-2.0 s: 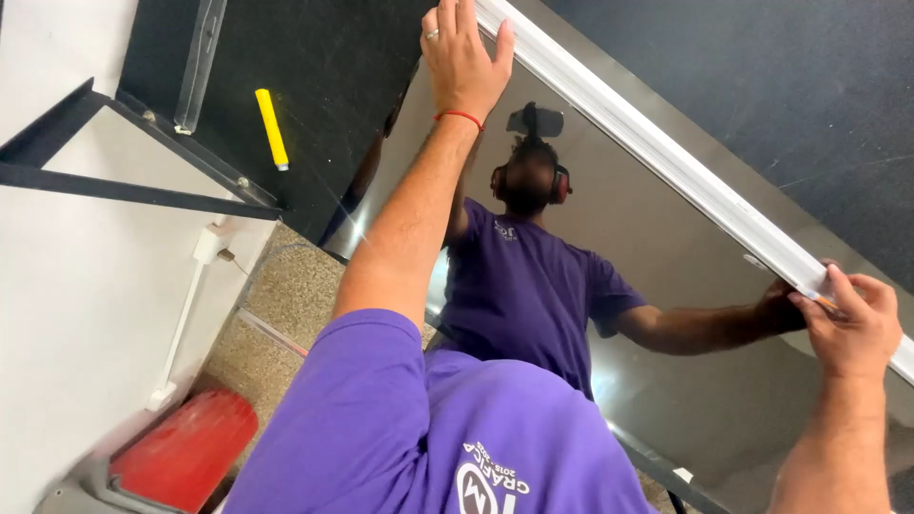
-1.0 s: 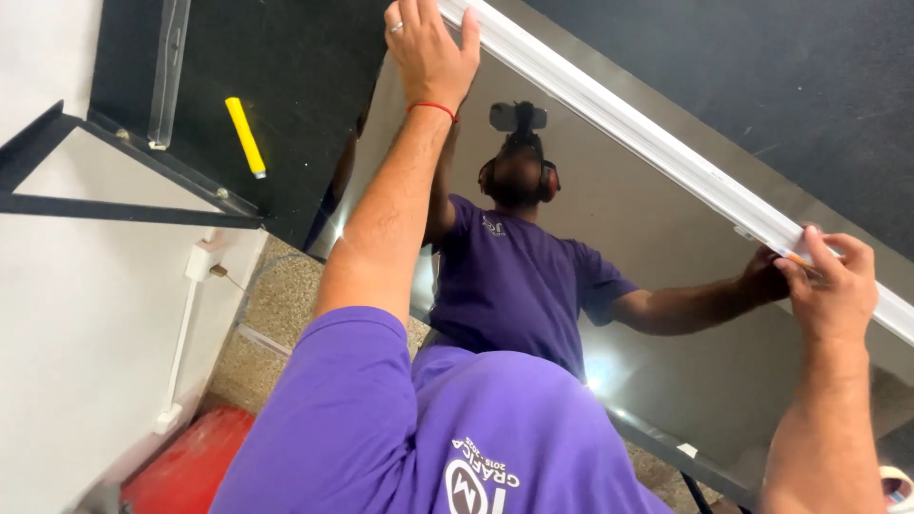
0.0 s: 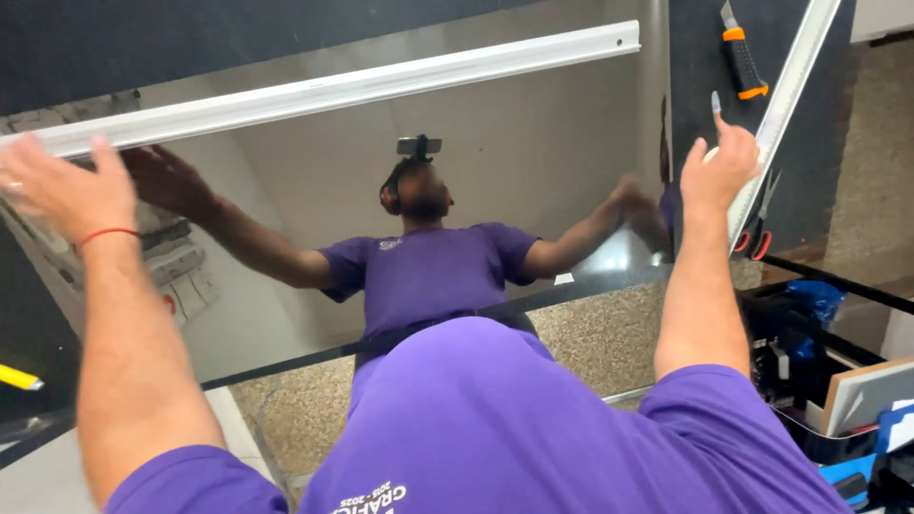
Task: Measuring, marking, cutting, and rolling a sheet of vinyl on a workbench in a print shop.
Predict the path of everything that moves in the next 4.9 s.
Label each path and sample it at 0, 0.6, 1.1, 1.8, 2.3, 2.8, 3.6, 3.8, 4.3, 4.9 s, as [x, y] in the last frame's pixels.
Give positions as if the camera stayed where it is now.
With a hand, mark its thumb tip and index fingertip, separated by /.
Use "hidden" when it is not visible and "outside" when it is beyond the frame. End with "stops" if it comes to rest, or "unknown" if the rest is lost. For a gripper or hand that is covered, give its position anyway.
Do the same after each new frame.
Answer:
long white straightedge: [316, 101] [366, 81] [359, 78] [345, 82] [288, 104] [324, 100] [327, 78] stops
orange ballpoint pen: [718, 126] hidden hidden hidden [673, 110] [696, 113] [693, 98] stops
masking tape roll: [707, 173] [707, 173] [707, 173] [707, 173] [707, 173] [631, 201] [518, 243] [516, 260] [519, 286] [565, 275]
right hand: [697, 143]/[711, 125] [580, 64]/[577, 50] [604, 47]/[603, 47] [598, 41]/[590, 31] [566, 49]/[567, 37] [679, 131]/[696, 117] [533, 294]/[529, 281] [538, 326]/[531, 301] [531, 359]/[530, 332] [567, 328]/[567, 328]

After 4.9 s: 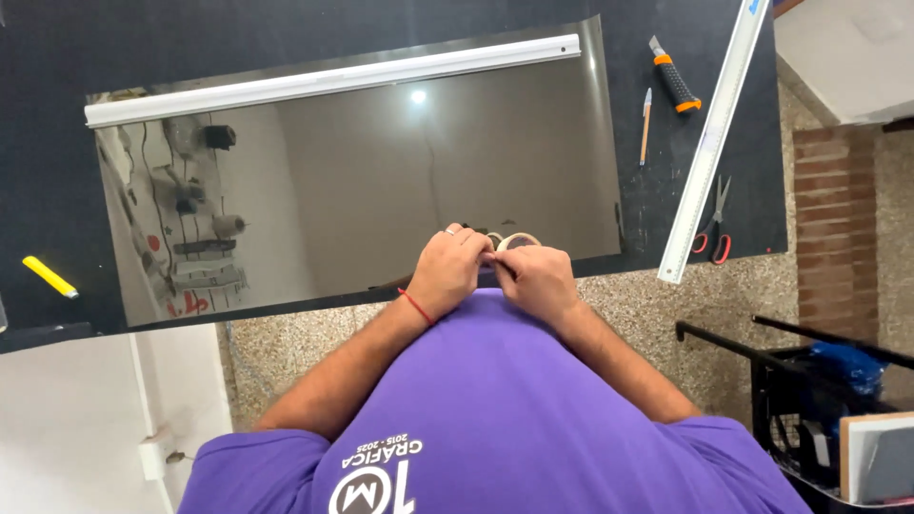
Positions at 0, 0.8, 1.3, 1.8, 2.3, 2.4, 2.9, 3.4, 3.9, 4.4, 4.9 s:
orange ballpoint pen: [646, 127] [646, 127] [646, 127] [646, 127] [646, 127] [646, 127] [646, 127] [648, 145] [563, 21] [538, 40] [535, 40]
masking tape roll: [518, 248] [666, 171] stops
small piece of masking tape: hidden [577, 140] [505, 14] [488, 11] [486, 8] stops
left hand: [493, 252]/[486, 253] [550, 184]/[546, 133] [496, 82]/[492, 66] [489, 75]/[483, 68] [491, 79]/[482, 62] stops
right hand: [497, 262]/[496, 262] [574, 191]/[578, 158] [522, 45]/[529, 48] [494, 46]/[501, 49] [494, 50]/[501, 48] [494, 53]/[510, 39] [518, 55]/[541, 35] [637, 117]/[654, 123] [545, 0]/[552, 16] [509, 43]/[522, 41] [509, 45]/[519, 42]

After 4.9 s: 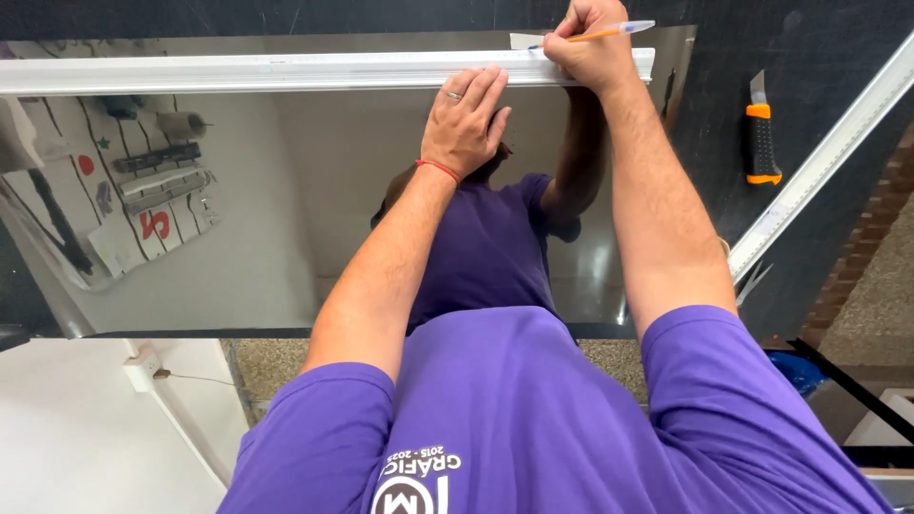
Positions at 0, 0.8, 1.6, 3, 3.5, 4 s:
long white straightedge: [307, 71] [307, 71] [294, 71] hidden outside outside
orange ballpoint pen: [591, 36] [707, 122] stops
white ruler with blue logo: [817, 164] [817, 164] [817, 164] [775, 192] [608, 196] [518, 194]
left hand: [508, 106]/[505, 74] [508, 107]/[506, 74] [488, 98]/[500, 77] unknown
right hand: [551, 39]/[567, 43] [551, 41]/[567, 46] [757, 209]/[775, 187] [722, 274]/[733, 271] [589, 318]/[626, 292] [507, 292]/[539, 262]

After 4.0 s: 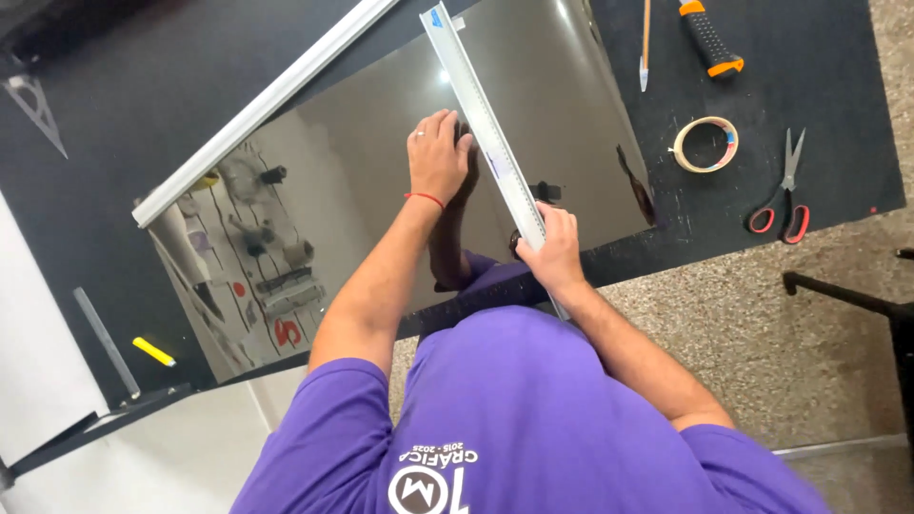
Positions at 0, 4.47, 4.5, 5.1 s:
white ruler with blue logo: [493, 150] [487, 161] [486, 160] [474, 142]
orange and black utility knife: [707, 36] hidden hidden [455, 29]
left hand: [470, 137]/[455, 115] [491, 145]/[454, 61] [489, 152]/[453, 61] [488, 181]/[459, 80]

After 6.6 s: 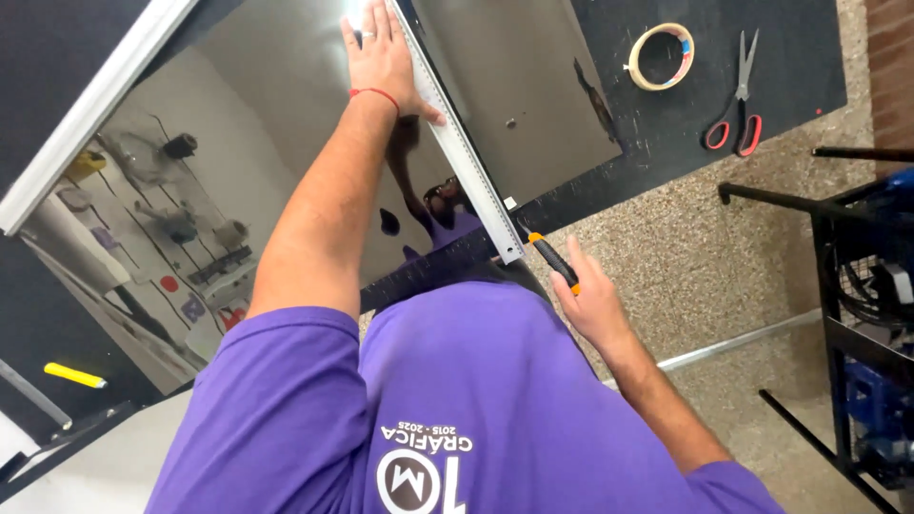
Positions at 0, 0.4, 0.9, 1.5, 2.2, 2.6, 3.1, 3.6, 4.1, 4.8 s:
orange and black utility knife: [557, 263] [544, 152] [658, 118] [675, 100] stops
reflective vinyl piece: [521, 79] [521, 79] [521, 79] [524, 59] [753, 310] outside outside outside outside outside
left hand: [444, 125]/[387, 4] [444, 123]/[401, 31] [503, 128]/[480, 114] [530, 168]/[521, 182] [725, 218]/[730, 211] outside outside outside outside outside
right hand: [554, 269]/[562, 238] [546, 169]/[561, 142] [631, 148]/[666, 130] [582, 170]/[579, 172] [724, 424]/[744, 421] [803, 474]/[809, 475] [911, 448]/[903, 444] outside outside outside

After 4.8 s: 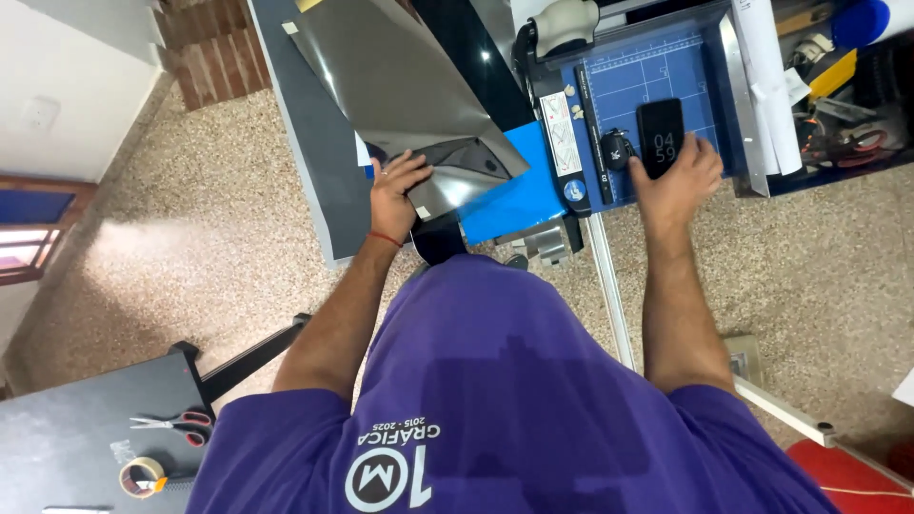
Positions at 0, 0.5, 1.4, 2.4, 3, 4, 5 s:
reflective vinyl piece: [407, 93] [387, 75] [454, 118] [436, 88] stops
black smartphone: [663, 138] [667, 145] [667, 145] [665, 139] [656, 126] [492, 101] [492, 101]
bright blue sheet: [514, 193] [507, 186] [538, 162] [501, 179] stops
left hand: [417, 176]/[433, 171] [399, 166]/[410, 155] [456, 205]/[466, 203] [470, 207]/[448, 172] [454, 213]/[431, 173] [390, 314]/[357, 301] outside
right hand: [624, 168]/[675, 137] [503, 240]/[494, 227] [551, 212]/[546, 189] [632, 160]/[674, 140] [626, 153]/[678, 126] [497, 240]/[504, 216] [384, 489]/[370, 484]

